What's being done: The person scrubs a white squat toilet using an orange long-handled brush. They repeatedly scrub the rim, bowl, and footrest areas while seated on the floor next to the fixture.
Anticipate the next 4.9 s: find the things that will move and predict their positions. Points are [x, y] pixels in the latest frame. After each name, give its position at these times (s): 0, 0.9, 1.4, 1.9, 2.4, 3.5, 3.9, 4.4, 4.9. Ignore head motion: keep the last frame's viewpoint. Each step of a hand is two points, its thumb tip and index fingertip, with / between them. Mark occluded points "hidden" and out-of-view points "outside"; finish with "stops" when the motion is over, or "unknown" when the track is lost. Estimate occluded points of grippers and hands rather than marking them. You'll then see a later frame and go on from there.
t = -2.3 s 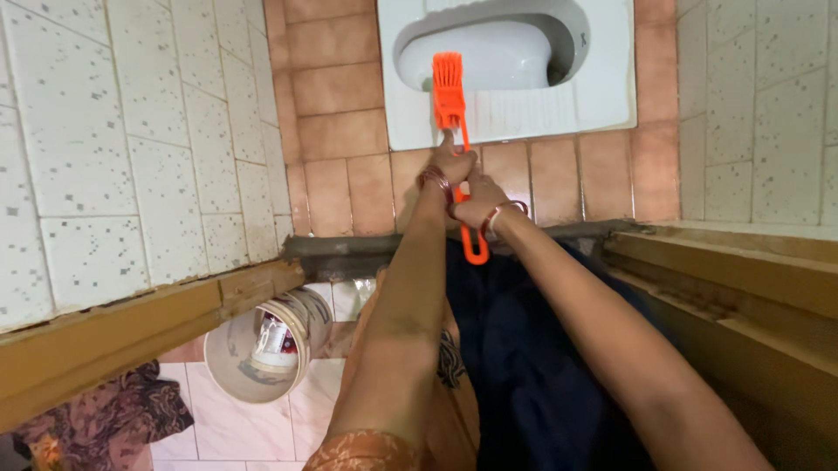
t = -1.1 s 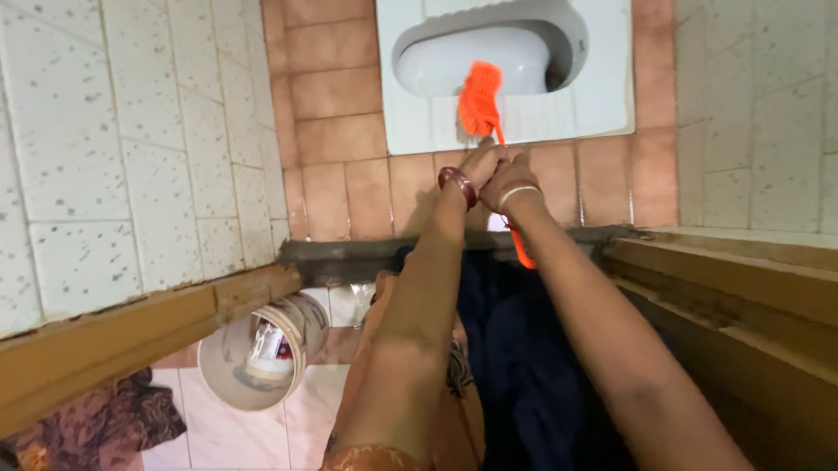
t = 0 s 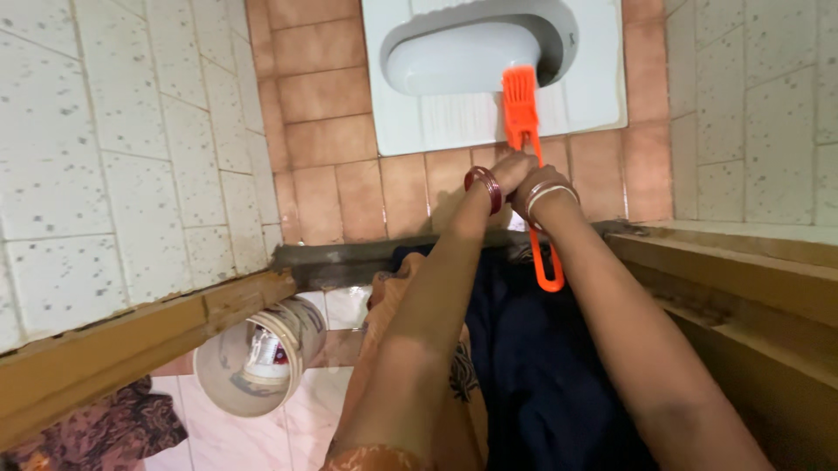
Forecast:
orange long-handled toilet brush: [530, 150] [558, 149] [582, 142] [601, 142] [623, 132] [583, 103] [560, 68] [577, 14] [402, 24]
left hand: [539, 162]/[539, 173] [583, 157]/[587, 168] [601, 153]/[612, 167] [619, 161]/[625, 167] [626, 167]/[626, 165] [590, 208]/[581, 189] [585, 176]/[564, 127] [567, 170]/[569, 138] [496, 200]/[498, 193]
right hand: [513, 199]/[529, 194] [539, 195]/[550, 189] [570, 183]/[583, 176] [587, 181]/[602, 172] [609, 174]/[627, 163] [578, 161]/[588, 163] [570, 136]/[575, 129] [569, 62]/[578, 66] [451, 73]/[457, 41]

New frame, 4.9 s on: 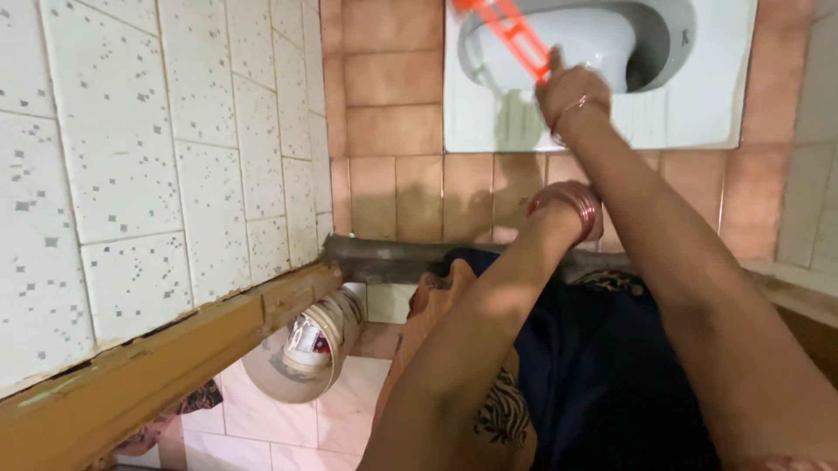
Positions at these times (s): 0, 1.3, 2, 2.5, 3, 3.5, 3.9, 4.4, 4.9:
orange long-handled toilet brush: [499, 16] [644, 31] [414, 40] [767, 55] [486, 167] [704, 188] [574, 215] [604, 201] [805, 177]
left hand: [576, 230]/[576, 220] [589, 217]/[588, 212] [543, 233]/[546, 218] [546, 222]/[547, 212] [559, 253]/[570, 238] [550, 299]/[558, 280] [551, 283]/[546, 267] [556, 246]/[553, 244] [558, 252]/[554, 249]
right hand: [546, 78]/[558, 42] [657, 108]/[694, 75] [484, 87]/[487, 56] [761, 179]/[780, 163] [566, 278]/[559, 261] [716, 288]/[716, 271] [619, 286]/[629, 266] [637, 294]/[645, 272] [787, 277]/[790, 279]

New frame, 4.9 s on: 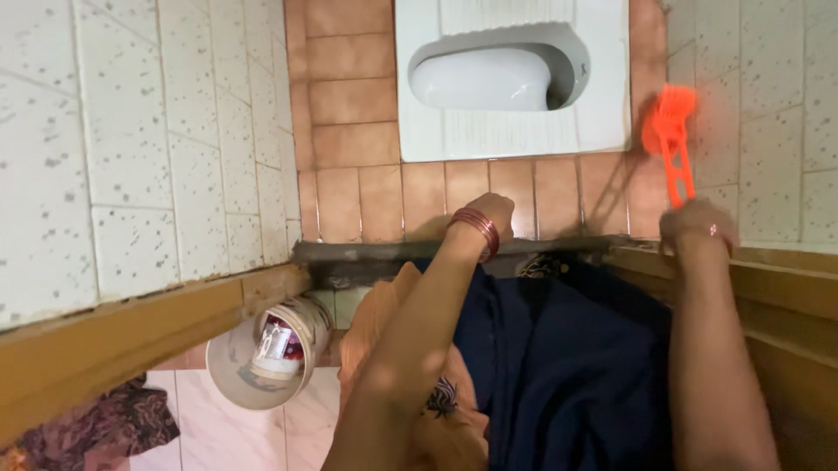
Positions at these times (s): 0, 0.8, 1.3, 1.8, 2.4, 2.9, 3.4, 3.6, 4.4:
orange long-handled toilet brush: [674, 157] [335, 41] outside [591, 139] [385, 66] [438, 131] [625, 164] [629, 182] [655, 93]
left hand: [500, 226]/[498, 225] [490, 240]/[491, 236] [479, 236]/[483, 230] [465, 220]/[470, 214] [440, 146]/[432, 111] [462, 152]/[460, 122] [440, 141]/[444, 118] [462, 153]/[468, 134] [467, 231]/[464, 217]
right hand: [675, 234]/[678, 237] [395, 86]/[394, 71] [618, 63]/[634, 44] [608, 201]/[620, 193] [440, 111]/[445, 99] [510, 215]/[514, 203] [652, 229]/[667, 210] [647, 246]/[655, 246] [650, 158]/[665, 156]

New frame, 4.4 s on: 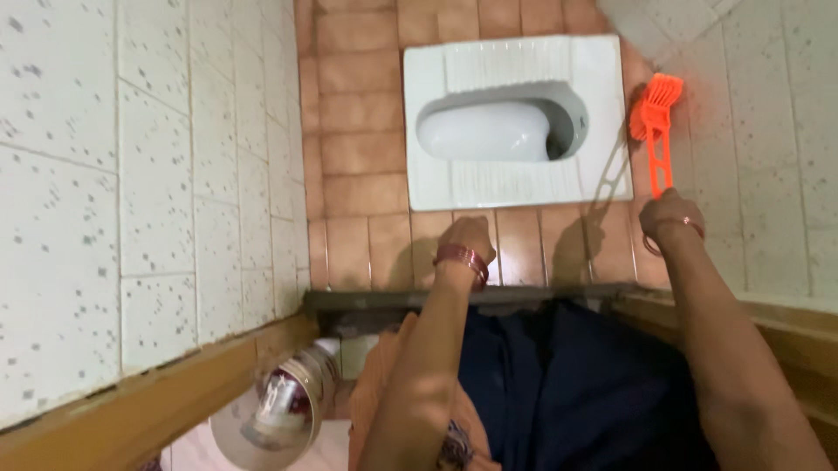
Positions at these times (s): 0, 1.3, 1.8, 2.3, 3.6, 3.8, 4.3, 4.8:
orange long-handled toilet brush: [657, 144] [522, 102] [488, 119] [524, 105] [571, 146] [544, 131] [445, 114] [461, 118]
left hand: [480, 276]/[476, 261] [514, 228]/[519, 199] [529, 182]/[512, 164] [577, 206]/[537, 157] [641, 264]/[569, 226] [599, 208]/[538, 212] [505, 173]/[468, 173] [515, 185]/[475, 182]
right hand: [655, 205]/[669, 202] [524, 167]/[542, 147] [509, 177]/[510, 167] [531, 173]/[542, 161] [563, 182]/[572, 193] [543, 169]/[550, 175] [472, 170]/[481, 152] [474, 187]/[489, 160]

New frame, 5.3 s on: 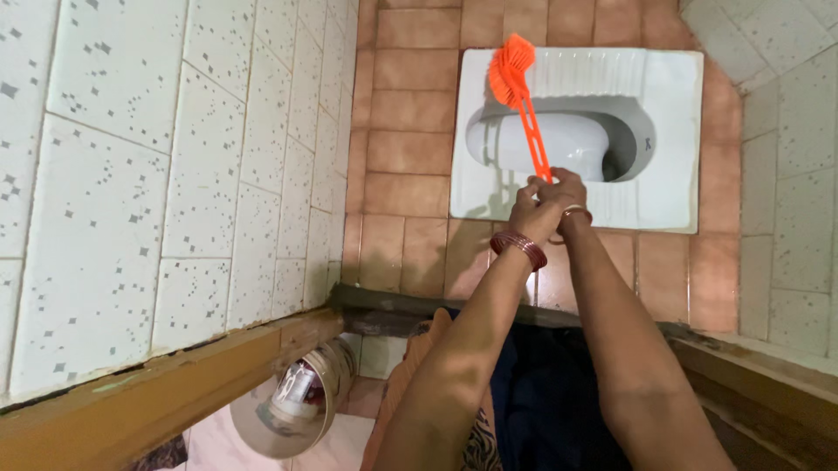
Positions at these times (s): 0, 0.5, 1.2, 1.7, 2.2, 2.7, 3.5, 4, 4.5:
orange long-handled toilet brush: [529, 118] [643, 138] [661, 115] [644, 119] [619, 226] [549, 218] [603, 243] [696, 179] [511, 97]
left hand: [571, 198]/[535, 183] [577, 200]/[544, 188] [593, 202]/[567, 186] [592, 195]/[570, 181] [581, 235]/[569, 217] [580, 288]/[577, 275] [553, 272]/[553, 268] [551, 273]/[550, 265] [527, 259]/[527, 256]
right hand: [531, 178]/[550, 171] [615, 191]/[624, 197] [644, 174]/[654, 185] [638, 183]/[649, 193] [634, 306]/[638, 296] [586, 296]/[597, 268] [628, 325]/[641, 324] [688, 244]/[705, 245] [526, 166]/[531, 145]

